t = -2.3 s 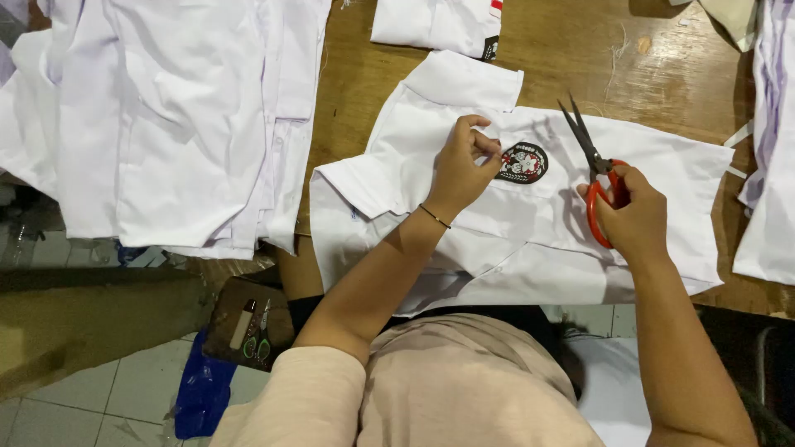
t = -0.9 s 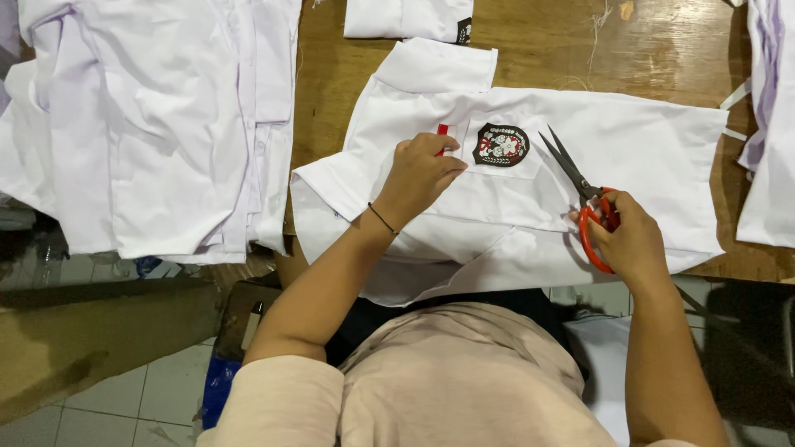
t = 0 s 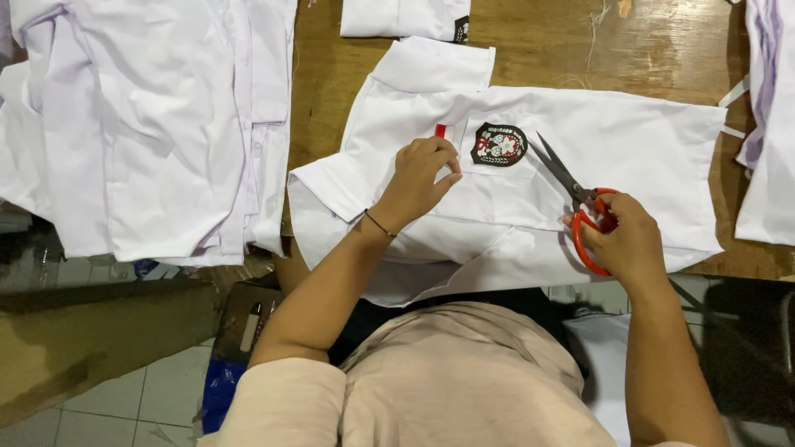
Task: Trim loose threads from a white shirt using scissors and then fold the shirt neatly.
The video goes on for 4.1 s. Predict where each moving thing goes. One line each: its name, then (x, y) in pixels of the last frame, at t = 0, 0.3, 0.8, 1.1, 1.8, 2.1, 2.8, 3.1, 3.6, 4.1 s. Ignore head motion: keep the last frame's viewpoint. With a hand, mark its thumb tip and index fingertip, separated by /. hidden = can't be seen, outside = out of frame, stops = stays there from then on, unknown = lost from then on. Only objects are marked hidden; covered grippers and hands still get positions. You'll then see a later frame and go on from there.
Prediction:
red-handled scissors: (581, 195) (542, 205) (528, 199) (527, 198) (520, 198) (519, 199) (523, 202) (524, 201) (527, 202) (546, 195)
left hand: (457, 176)/(456, 177) (450, 175)/(450, 167) (450, 175)/(449, 169) (450, 174)/(449, 171) (432, 171)/(439, 150) (429, 172)/(438, 144) (429, 170)/(438, 142) (429, 169)/(436, 142) (428, 170)/(440, 146) (417, 165)/(428, 149)
right hand: (574, 223)/(594, 215) (544, 231)/(569, 212) (533, 222)/(555, 194) (533, 225)/(555, 195) (521, 223)/(545, 199) (524, 224)/(545, 203) (531, 227)/(552, 204) (537, 229)/(552, 203) (530, 226)/(553, 207) (550, 222)/(556, 207)

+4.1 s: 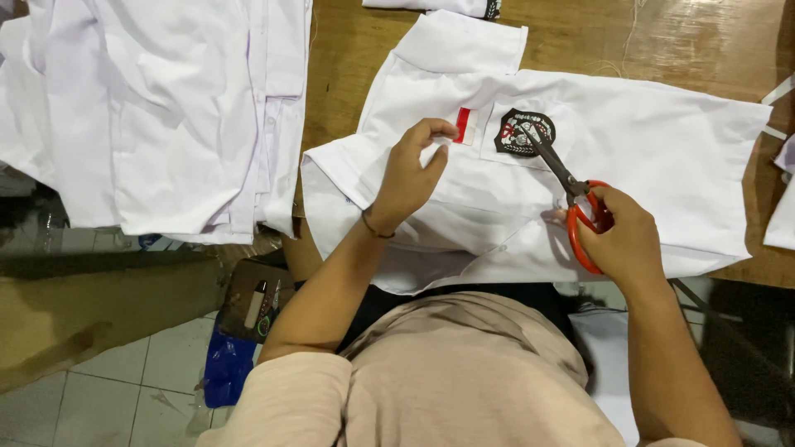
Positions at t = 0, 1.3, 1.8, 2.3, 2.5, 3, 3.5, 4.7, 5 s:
red-handled scissors: (574, 187) (533, 221) (527, 222) (527, 221) (526, 221) (524, 221) (523, 220) (547, 211) (590, 218)
left hand: (441, 149)/(455, 132) (436, 182)/(441, 188) (450, 195)/(446, 197) (435, 188)/(440, 195) (441, 182)/(446, 181) (452, 189)/(456, 188) (444, 181)/(450, 183) (449, 201)/(452, 184) (438, 182)/(454, 172)
right hand: (576, 216)/(583, 200) (541, 248)/(559, 217) (540, 247)/(554, 220) (542, 247)/(553, 217) (538, 248)/(554, 217) (539, 246)/(552, 218) (533, 247)/(552, 217) (560, 241)/(576, 209) (599, 251)/(617, 221)

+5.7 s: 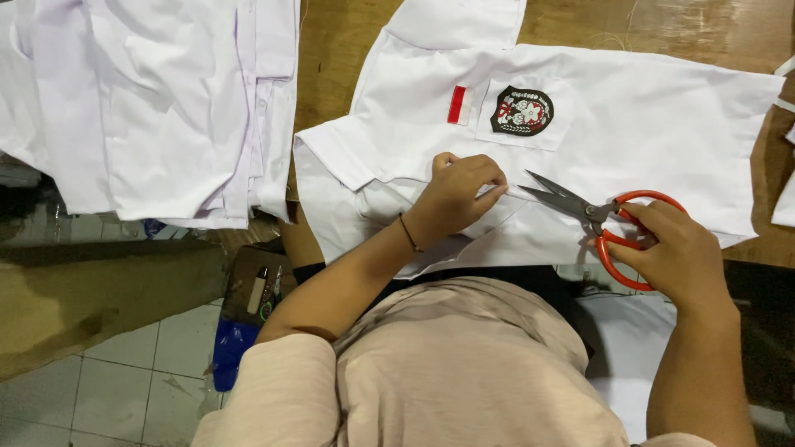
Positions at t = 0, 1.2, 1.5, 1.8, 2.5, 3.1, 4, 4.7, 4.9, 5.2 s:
red-handled scissors: (596, 214) (575, 212) (580, 211) (632, 210) (640, 229) (639, 240) (632, 239) stops
left hand: (503, 188)/(500, 192) (499, 179)/(498, 189) (494, 165)/(495, 175) (518, 185)/(502, 192) (558, 198)/(560, 196) (551, 184)/(560, 196) (549, 187)/(554, 199) (554, 182)/(576, 183) (558, 194)/(579, 177) (562, 196)/(579, 174)
right hand: (611, 246)/(625, 211) (594, 235)/(602, 206) (602, 237)/(608, 208) (644, 246)/(654, 216) (647, 263)/(668, 233) (651, 270)/(672, 241) (646, 267)/(667, 238) (648, 256)/(671, 227) (641, 258)/(663, 228) (644, 255)/(670, 229)

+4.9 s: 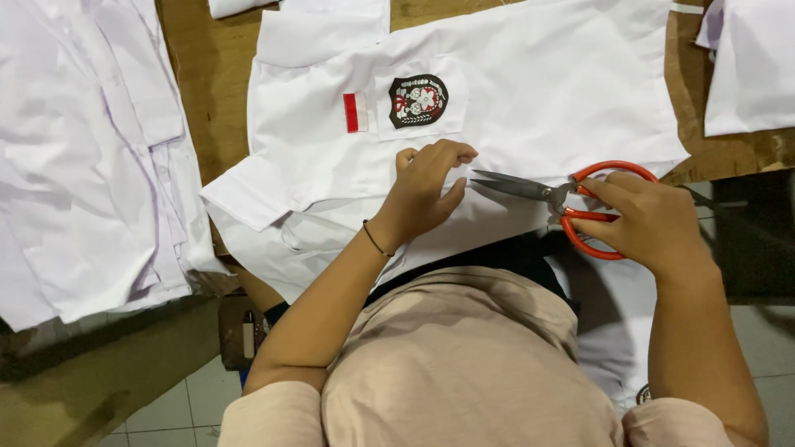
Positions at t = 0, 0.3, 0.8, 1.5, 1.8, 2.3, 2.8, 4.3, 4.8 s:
left hand: (459, 183)/(474, 160) (466, 183)/(473, 157) (464, 183)/(473, 164) (461, 185)/(470, 166) (462, 185)/(471, 166) (451, 182)/(470, 152) (434, 182)/(456, 136) (445, 172)/(477, 176) (440, 175)/(472, 176)
right hand: (574, 217)/(585, 181) (577, 213)/(593, 181) (582, 216)/(594, 180) (583, 209)/(598, 182) (585, 203)/(600, 184) (583, 210)/(597, 181) (560, 208)/(579, 173) (577, 218)/(586, 180) (580, 216)/(585, 179)

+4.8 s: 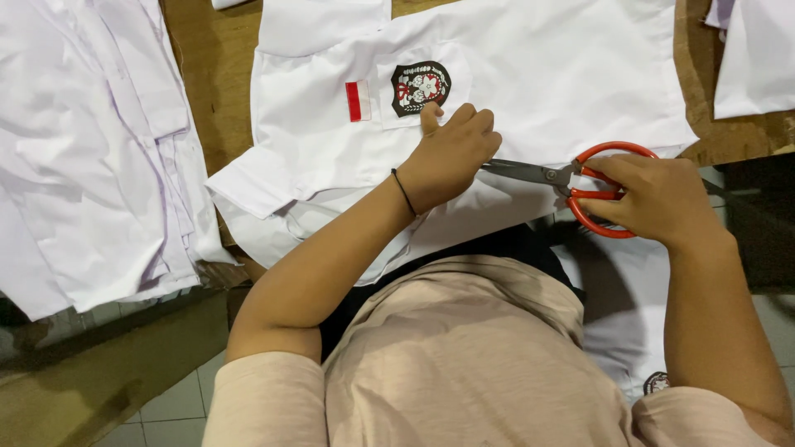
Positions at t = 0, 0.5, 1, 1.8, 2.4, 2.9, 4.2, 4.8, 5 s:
red-handled scissors: (560, 178) (561, 176) (565, 176) (568, 176) (569, 177) (580, 169) (594, 117) (465, 132) (422, 140)
left hand: (443, 160)/(474, 160) (449, 153)/(475, 165) (441, 143)/(478, 150) (470, 173)/(476, 154) (470, 174)/(476, 153) (467, 173)/(478, 147) (458, 184)/(452, 189) (181, 224)/(191, 209) (167, 189)/(171, 176)
right hand: (584, 200)/(589, 162) (586, 202)/(590, 168) (592, 203)/(595, 163) (589, 191)/(601, 160) (591, 192)/(601, 161) (601, 191)/(614, 158) (594, 151)/(606, 131) (478, 166)/(481, 137) (440, 174)/(436, 146)

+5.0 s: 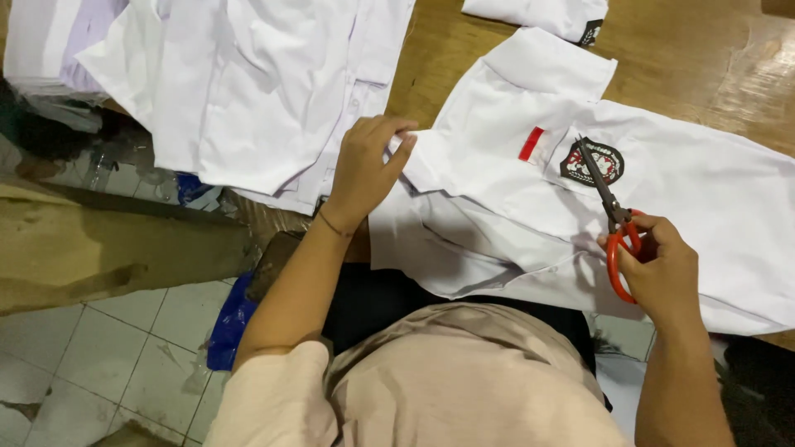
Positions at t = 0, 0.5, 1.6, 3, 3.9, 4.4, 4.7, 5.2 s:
red-handled scissors: (615, 211) (555, 200) (496, 188) (502, 187) (592, 179) stops
left hand: (412, 137)/(416, 128) (429, 161)/(428, 139) (426, 156)/(405, 137) (428, 157)/(407, 141) (412, 163)/(440, 143) (415, 163)/(439, 154) (421, 163)/(431, 154) (431, 194)/(446, 166)
right hand: (614, 246)/(626, 223) (555, 231)/(563, 207) (495, 208)/(519, 185) (508, 214)/(522, 189) (589, 213)/(612, 189) (591, 215)/(606, 193) stops

